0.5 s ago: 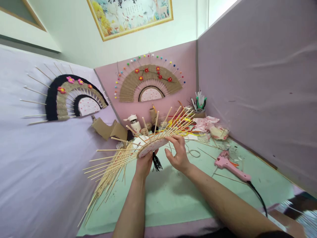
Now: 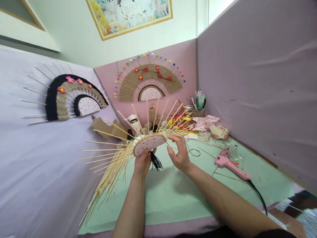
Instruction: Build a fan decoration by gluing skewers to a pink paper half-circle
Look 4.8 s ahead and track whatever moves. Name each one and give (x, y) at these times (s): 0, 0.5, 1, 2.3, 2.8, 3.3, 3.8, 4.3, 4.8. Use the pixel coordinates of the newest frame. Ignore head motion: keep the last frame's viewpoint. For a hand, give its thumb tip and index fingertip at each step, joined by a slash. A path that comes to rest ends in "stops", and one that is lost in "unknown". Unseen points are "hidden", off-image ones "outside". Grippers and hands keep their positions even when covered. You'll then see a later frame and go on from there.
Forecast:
pink half-circle fan with skewers and black tassel: (149, 143) (144, 142) (137, 140) (147, 142) (141, 140) (142, 141) (152, 143) (166, 127) (155, 138)
jute twine: (191, 151) (189, 149) (167, 138) (185, 136) (171, 147) (180, 144) (185, 148) stops
left hand: (147, 147)/(145, 141) (141, 146)/(139, 142) (135, 144)/(134, 142) (146, 145)/(143, 140) (138, 145)/(139, 142) (138, 146)/(139, 142) (148, 147)/(148, 143) (162, 146)/(164, 146) (161, 140)/(168, 139)
right hand: (169, 147)/(168, 139) (163, 145)/(164, 144) (170, 137)/(173, 142) (194, 123)/(192, 126) (168, 160)/(170, 163) (163, 155)/(162, 143) (163, 149)/(163, 150) (175, 135)/(175, 141) (164, 146)/(164, 148)

